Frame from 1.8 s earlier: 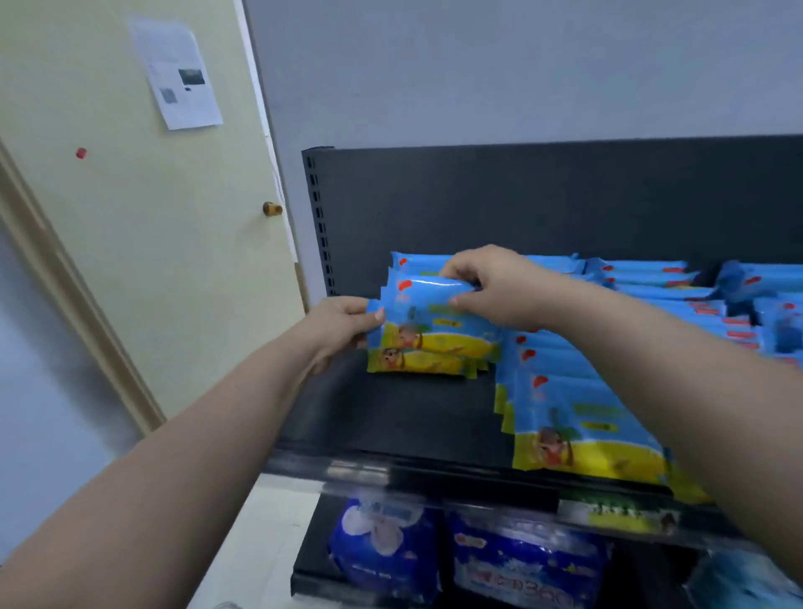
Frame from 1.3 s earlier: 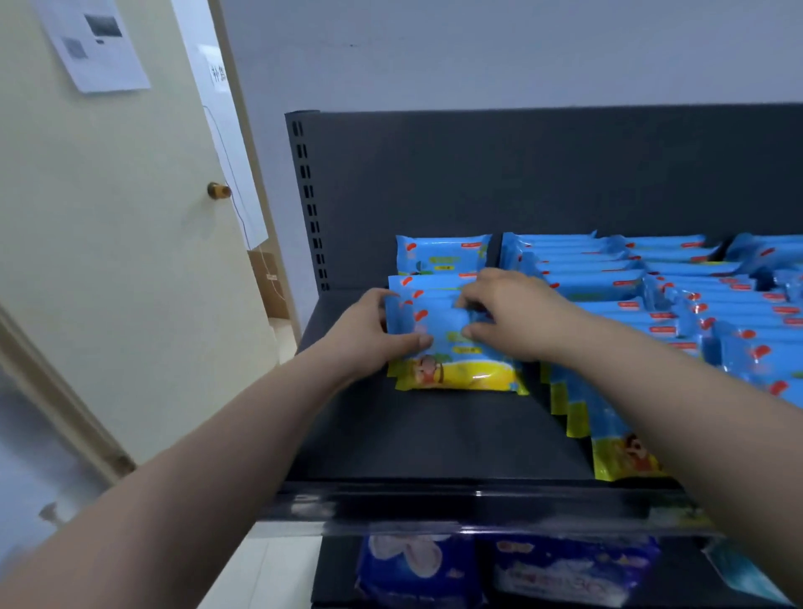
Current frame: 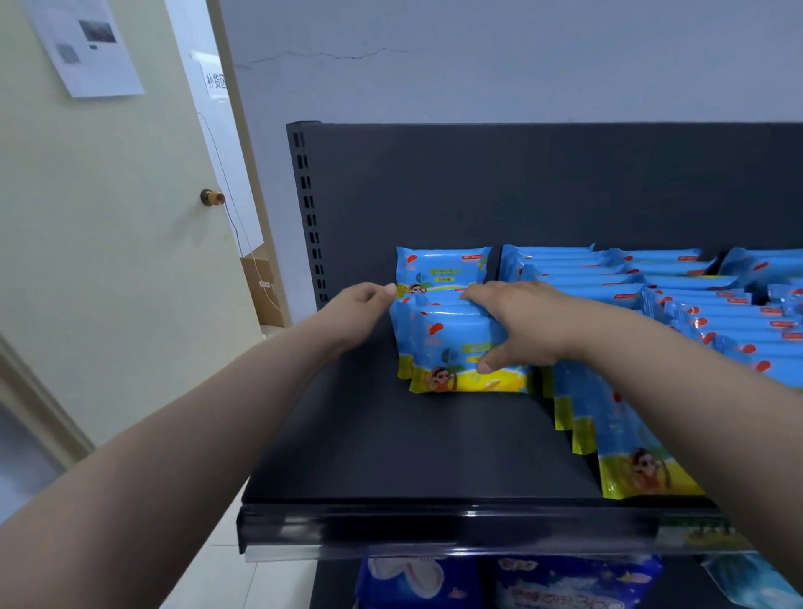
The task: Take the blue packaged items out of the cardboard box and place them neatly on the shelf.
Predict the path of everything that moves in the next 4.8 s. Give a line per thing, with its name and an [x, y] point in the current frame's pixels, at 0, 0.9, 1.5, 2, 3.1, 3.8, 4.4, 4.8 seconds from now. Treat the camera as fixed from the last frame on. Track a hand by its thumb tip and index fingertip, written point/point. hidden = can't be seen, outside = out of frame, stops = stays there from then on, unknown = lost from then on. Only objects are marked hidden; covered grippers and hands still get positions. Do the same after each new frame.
blue and yellow wipes pack: [467, 352] [458, 348] [445, 317] [443, 310] [435, 310] [435, 309] [482, 304] [482, 304]
blue and yellow wipes pack: [405, 339] [409, 340] [408, 314] hidden hidden hidden hidden hidden
short row of blue wipes packs: [439, 305] [429, 302] [425, 274] [427, 264] [424, 263] [424, 262] [477, 261] [477, 261]
left hand: [397, 281]/[396, 298] [422, 301]/[396, 321] [396, 285]/[396, 284] [444, 299]/[423, 262] [442, 301]/[398, 258] [440, 312]/[396, 256] [509, 290]/[474, 219] [612, 370]/[587, 353]
right hand: [472, 366]/[456, 290] [471, 362]/[454, 286] [456, 328]/[443, 264] [433, 315]/[437, 236] [437, 325]/[429, 240] [435, 303]/[456, 239] [538, 287]/[528, 217] [685, 455]/[671, 396]

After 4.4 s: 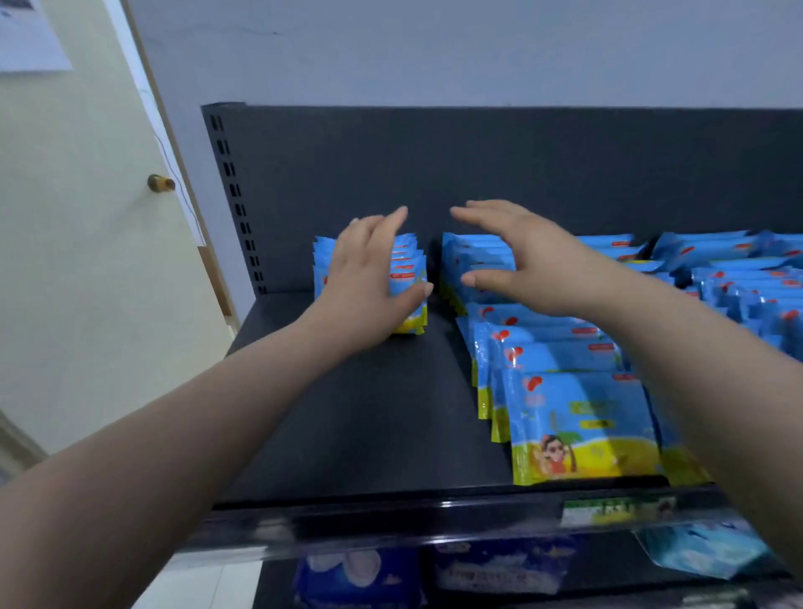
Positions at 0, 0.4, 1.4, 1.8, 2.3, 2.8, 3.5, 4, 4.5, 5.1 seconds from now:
row of blue wipes packs: [558, 370] [546, 385] [541, 364] [540, 362] [546, 367] [554, 374] [547, 368] [527, 327] [524, 322] [517, 322]
left hand: [432, 281]/[399, 208] [531, 359]/[511, 342] [470, 313]/[486, 317] [487, 324]/[493, 329] [474, 323]/[495, 315] [485, 324]/[493, 269] [502, 302]/[496, 284] [471, 272]/[492, 257] [533, 369]/[471, 265] [547, 365]/[446, 261]
right hand: [461, 278]/[451, 205] [591, 440]/[586, 383] [573, 404]/[546, 311] [572, 404]/[545, 327] [576, 411]/[526, 290] [579, 414]/[528, 301] [581, 413]/[528, 303] [550, 367]/[519, 261] [560, 372]/[532, 248] [552, 235]/[529, 247]

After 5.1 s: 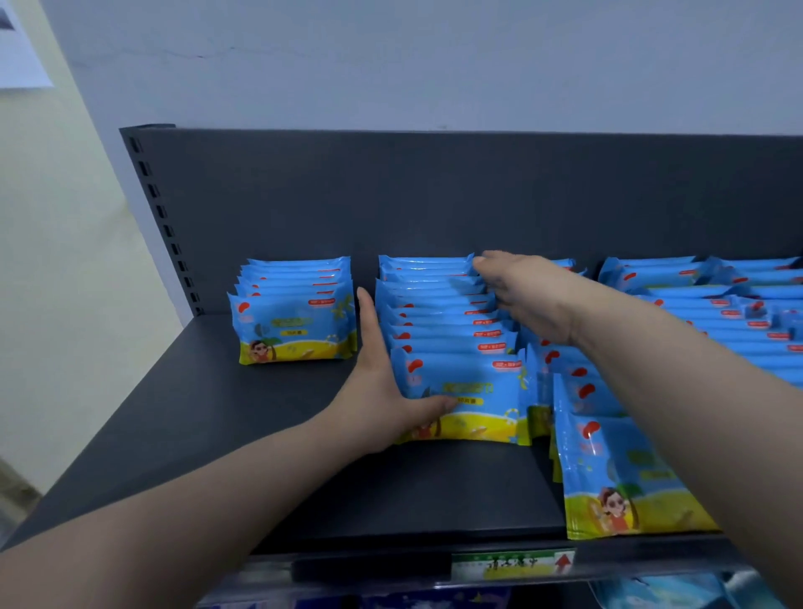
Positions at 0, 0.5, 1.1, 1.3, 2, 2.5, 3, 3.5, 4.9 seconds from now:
row of blue wipes packs: [448, 349] [443, 348] [445, 347] [444, 361] [431, 348] [433, 349] [434, 345] [432, 345] [437, 357]
left hand: [454, 399]/[353, 288] [444, 385]/[342, 280] [447, 362]/[355, 263] [446, 415]/[361, 288] [414, 404]/[337, 289] [439, 400]/[356, 295] [432, 388]/[354, 265] [436, 386]/[346, 274] [418, 408]/[397, 288]
right hand: [464, 263]/[455, 273] [485, 237]/[472, 272] [470, 230]/[451, 271] [464, 356]/[467, 259] [459, 394]/[466, 281] [454, 401]/[472, 281] [460, 229]/[458, 262] [459, 233]/[456, 255] [437, 391]/[424, 305]

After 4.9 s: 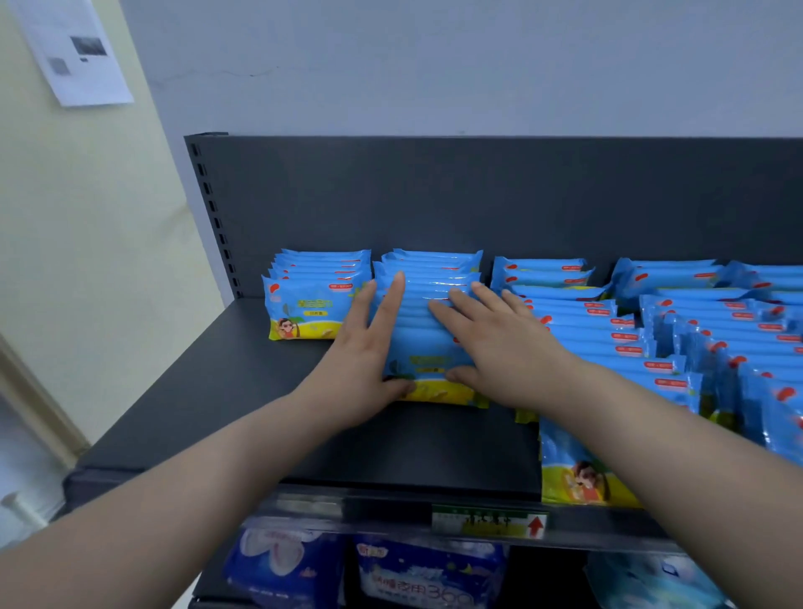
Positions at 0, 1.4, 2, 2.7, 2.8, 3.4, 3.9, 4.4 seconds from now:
row of blue wipes packs: [424, 326] [483, 345] stops
row of blue wipes packs: [600, 352] [599, 385] [602, 384] [592, 388] [595, 388] [598, 378] [586, 376] [578, 377]
left hand: [418, 383]/[401, 272] [604, 449]/[565, 388] [611, 414]/[586, 357] [564, 346]/[550, 348] [565, 321]/[547, 326] [563, 316]/[558, 322] [548, 307]/[547, 309] [549, 303]/[551, 303]
right hand: [434, 367]/[427, 290] [637, 490]/[622, 414] [638, 444]/[636, 366] [621, 444]/[613, 347] [624, 446]/[617, 354] [634, 444]/[621, 338] [631, 439]/[600, 323] [630, 432]/[598, 296]

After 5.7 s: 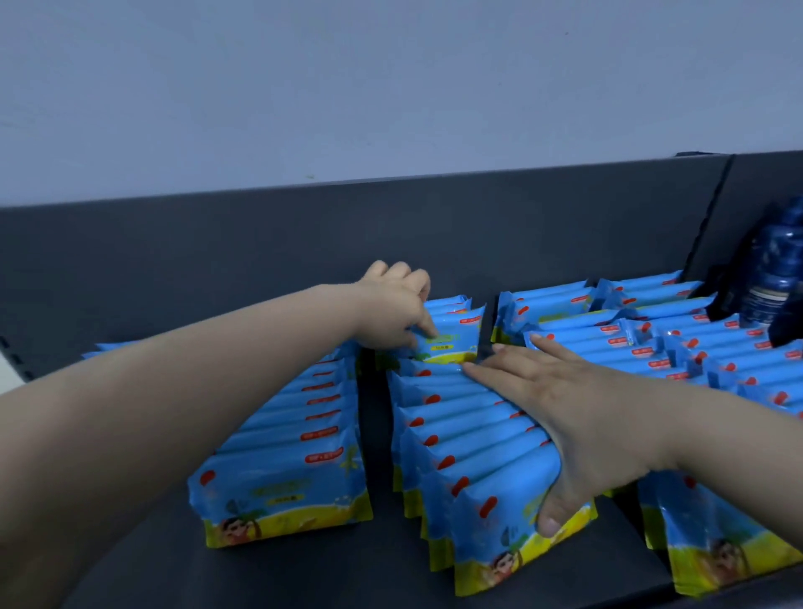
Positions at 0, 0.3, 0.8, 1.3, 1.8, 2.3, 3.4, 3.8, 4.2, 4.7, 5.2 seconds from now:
row of blue wipes packs: [477, 452] [474, 462] [480, 467] [467, 424] [463, 398] [472, 402] [478, 400] [474, 393] [469, 386] [492, 394] [488, 409]
left hand: [422, 342]/[442, 336] [424, 349]/[436, 344] [405, 356]/[410, 362] [415, 323]/[415, 336] [424, 318]/[409, 323] [443, 321]/[420, 310] [398, 310]/[447, 351] [397, 287]/[442, 337] [402, 284]/[428, 341] [512, 446]/[475, 398] [468, 520]/[449, 453]
right hand: [530, 529]/[456, 356] [539, 544]/[458, 362] [545, 551]/[464, 369] [521, 492]/[446, 350] [505, 461]/[449, 326] [505, 458]/[471, 321] [515, 289]/[492, 327] [508, 279]/[486, 315] [493, 265]/[473, 307] [532, 462]/[500, 408] [522, 486]/[509, 423]

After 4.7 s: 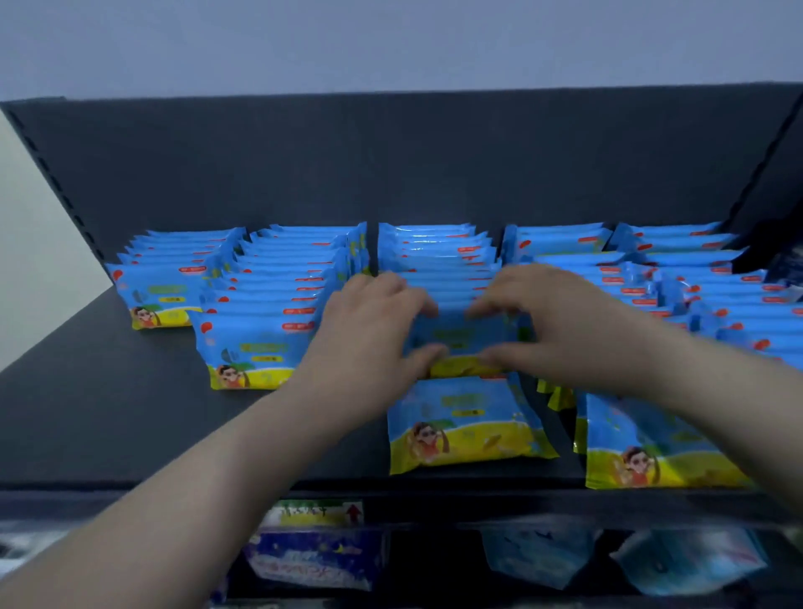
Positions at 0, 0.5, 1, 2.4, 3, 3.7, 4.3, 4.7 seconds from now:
row of blue wipes packs: [449, 295] [447, 311] [448, 311] [496, 309] stops
row of blue wipes packs: [640, 421] [640, 421] [640, 421] [661, 363] [631, 360] [621, 366] [618, 361] [614, 369]
left hand: [455, 339]/[437, 300] [418, 404]/[408, 346] [420, 376]/[411, 305] [698, 412]/[602, 311] [566, 283]/[582, 290] [560, 277]/[549, 272] [558, 275]/[578, 265] [542, 267]/[534, 264]
right hand: [471, 355]/[458, 310] [466, 380]/[466, 327] [503, 338]/[494, 289] [670, 429]/[625, 285] [672, 430]/[613, 257] [671, 433]/[610, 266] [665, 423]/[598, 274] [673, 436]/[605, 278]

